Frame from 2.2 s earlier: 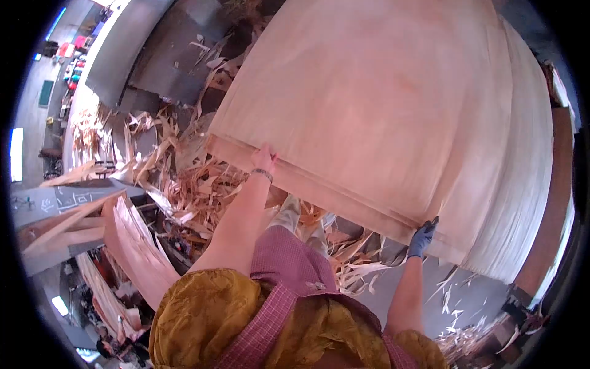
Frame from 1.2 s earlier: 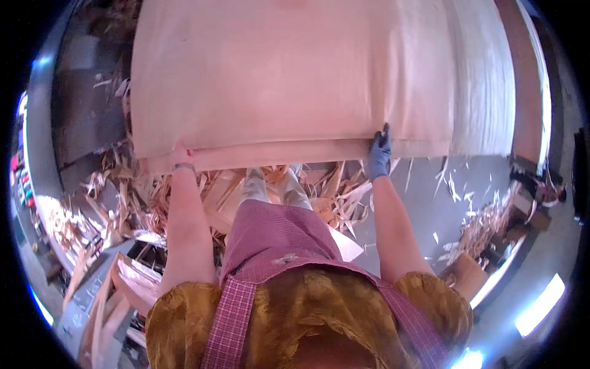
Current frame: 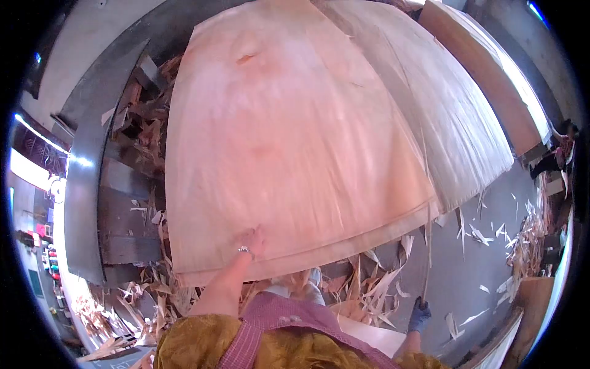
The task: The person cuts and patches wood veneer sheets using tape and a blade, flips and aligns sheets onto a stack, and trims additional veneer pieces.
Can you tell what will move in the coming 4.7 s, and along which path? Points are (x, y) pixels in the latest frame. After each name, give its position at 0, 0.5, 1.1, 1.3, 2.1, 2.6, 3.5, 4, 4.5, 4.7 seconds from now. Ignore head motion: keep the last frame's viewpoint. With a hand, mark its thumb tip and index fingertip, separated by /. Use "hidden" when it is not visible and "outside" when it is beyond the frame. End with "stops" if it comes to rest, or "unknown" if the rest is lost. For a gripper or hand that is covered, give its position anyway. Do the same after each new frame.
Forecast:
large pinkish veneer sheet: (281, 148) (118, 150) stops
thin bamboo stick: (429, 217) (292, 173) (331, 192) (319, 198) (182, 184) (87, 225) (59, 241) (59, 252) (53, 252) (54, 253)
small cutting blade: hidden hidden hidden hidden hidden hidden (82, 277) (74, 278) (66, 275) (65, 274)
left hand: (264, 241)/(260, 226) (317, 215)/(314, 218) (344, 236)/(341, 238) (331, 236)/(329, 236) (221, 242)/(223, 240) (142, 326)/(147, 328) (135, 351)/(137, 351) (93, 328)/(94, 327) (90, 324)/(92, 325) (85, 317)/(87, 317)
right hand: (419, 298)/(419, 306) (344, 319)/(350, 325) (350, 335)/(354, 339) (341, 331)/(344, 333) (284, 304)/(293, 306) (140, 278)/(146, 287) (75, 267)/(79, 271) (69, 270)/(71, 272) (63, 270)/(64, 271) (62, 269)/(63, 271)

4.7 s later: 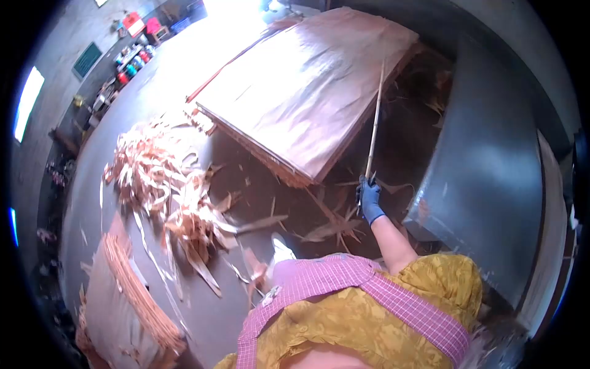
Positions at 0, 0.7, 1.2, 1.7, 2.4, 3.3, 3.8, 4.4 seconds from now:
thin bamboo stick: (377, 115) (289, 99) (283, 91) (285, 95) hidden hidden hidden hidden
large veneer sheet with a hole: (304, 88) (304, 88) (291, 81) (277, 59) (265, 43) (375, 86) (467, 122) (508, 176)
small cutting blade: (361, 196) (306, 150) (299, 132) (236, 67) hidden (413, 161) (498, 234) (508, 279)
left hand: (265, 293)/(264, 292) (249, 149)/(246, 153) (234, 129)/(229, 133) (244, 126)/(244, 128) (234, 84)/(235, 87) (270, 115)/(280, 119) (381, 111)/(381, 117) (456, 212)/(454, 218)
right hand: (361, 174)/(363, 182) (301, 147)/(315, 152) (296, 131)/(302, 133) (231, 67)/(238, 65) (236, 88)/(241, 94) (408, 146)/(414, 149) (499, 221)/(500, 223) (509, 274)/(509, 278)

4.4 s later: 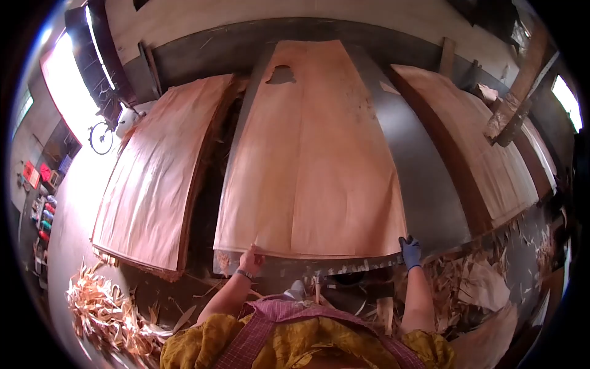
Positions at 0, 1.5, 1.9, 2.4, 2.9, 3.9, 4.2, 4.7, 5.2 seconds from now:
thin bamboo stick: hidden hidden hidden hidden hidden (370, 193) (368, 201) (359, 208) hidden
large veneer sheet with a hole: (309, 157) (360, 154) (356, 150) (361, 151) (374, 153) (366, 161) (404, 130) stops
small cutting blade: (406, 242) (439, 237) (426, 236) (456, 222) (460, 221) (394, 227) (405, 251) (434, 304) (433, 340)
left hand: (251, 242)/(253, 248) (309, 240)/(309, 244) (308, 240)/(309, 244) (309, 241)/(307, 244) (310, 240)/(311, 244) (314, 242)/(314, 246) (318, 244)/(318, 249) (327, 247)/(320, 245) (461, 235)/(464, 229)
right hand: (401, 237)/(408, 238) (435, 236)/(436, 240) (424, 234)/(425, 235) (452, 219)/(453, 220) (458, 216)/(458, 224) (392, 223)/(392, 225) (402, 248)/(402, 246) (435, 302)/(431, 303) (435, 336)/(430, 340)

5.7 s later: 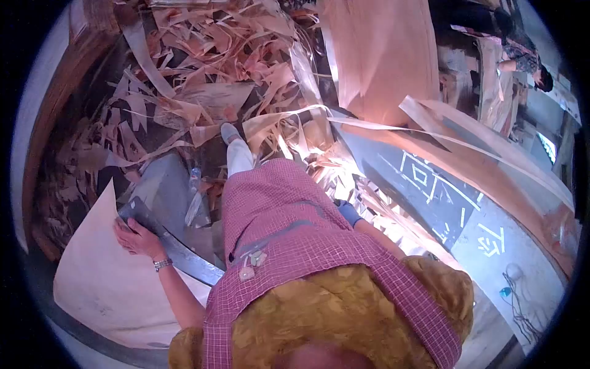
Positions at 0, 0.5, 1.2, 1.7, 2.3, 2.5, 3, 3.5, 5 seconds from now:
small cutting blade: (338, 180) (340, 190) (331, 39) (290, 2) outside outside outside outside hidden
left hand: (131, 218)/(115, 220) (133, 212)/(119, 219) (141, 215)/(124, 225) (149, 218)/(130, 232) (189, 18)/(180, 25) (185, 18)/(177, 24) (185, 16)/(178, 21) (176, 14)/(169, 20) outside
right hand: (332, 203)/(334, 204) (337, 188)/(338, 192) (330, 41)/(331, 47) (282, 4)/(288, 5) outside outside outside outside unknown

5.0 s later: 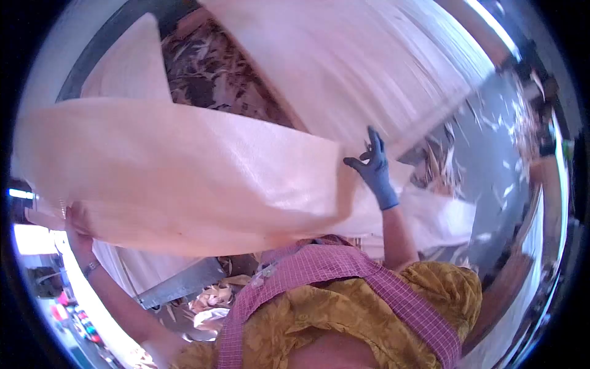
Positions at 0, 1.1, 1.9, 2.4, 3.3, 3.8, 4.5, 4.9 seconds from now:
small cutting blade: (369, 149) (123, 88) (105, 110) (109, 106) (112, 171) (117, 164) (140, 118) (144, 74)
narrow rectangular veneer piece: (198, 175) (127, 115) (118, 121) (111, 120) (106, 136) (106, 136) (106, 136) (122, 92)
left hand: (69, 213)/(75, 205) (133, 239)/(138, 237) (148, 204)/(153, 202) (128, 154)/(122, 164) (114, 167)/(111, 175) (118, 172)/(115, 179) (123, 134)/(118, 145) (128, 141)/(122, 153)
right hand: (349, 164)/(369, 140) (125, 88)/(125, 87) (106, 108)/(106, 108) (109, 107)/(105, 108) (114, 165)/(113, 168) (120, 157)/(119, 159) (143, 107)/(140, 113) (144, 69)/(144, 73)

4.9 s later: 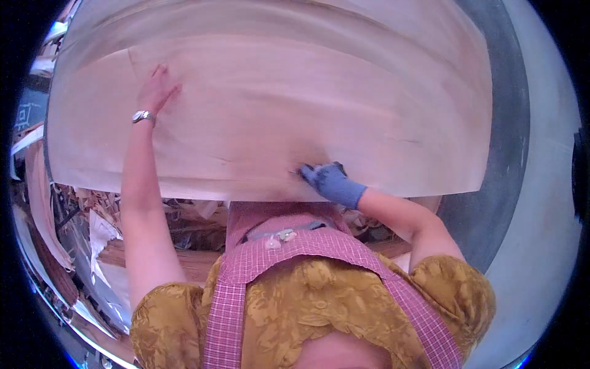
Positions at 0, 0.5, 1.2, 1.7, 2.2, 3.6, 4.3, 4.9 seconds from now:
small cutting blade: (300, 172) (363, 121) (173, 40) (302, 46) (384, 95) (436, 103) (325, 58) (134, 54)
narrow rectangular veneer piece: (267, 115) (257, 97) (249, 99) (271, 102) (251, 99) stops
thin veneer strip: hidden hidden hidden hidden (292, 40) (382, 53) hidden hidden
left hand: (175, 85)/(164, 66) (180, 88)/(166, 69) (186, 83)/(167, 49) (256, 78)/(244, 36) (372, 105)/(373, 81) (379, 122)/(379, 102) (197, 179)/(192, 173) unknown
right hand: (313, 177)/(306, 171) (366, 126)/(362, 120) (179, 42)/(180, 37) (314, 51)/(315, 48) (391, 110)/(391, 102) (439, 107)/(433, 103) (401, 226)/(399, 223) (131, 51)/(135, 51)

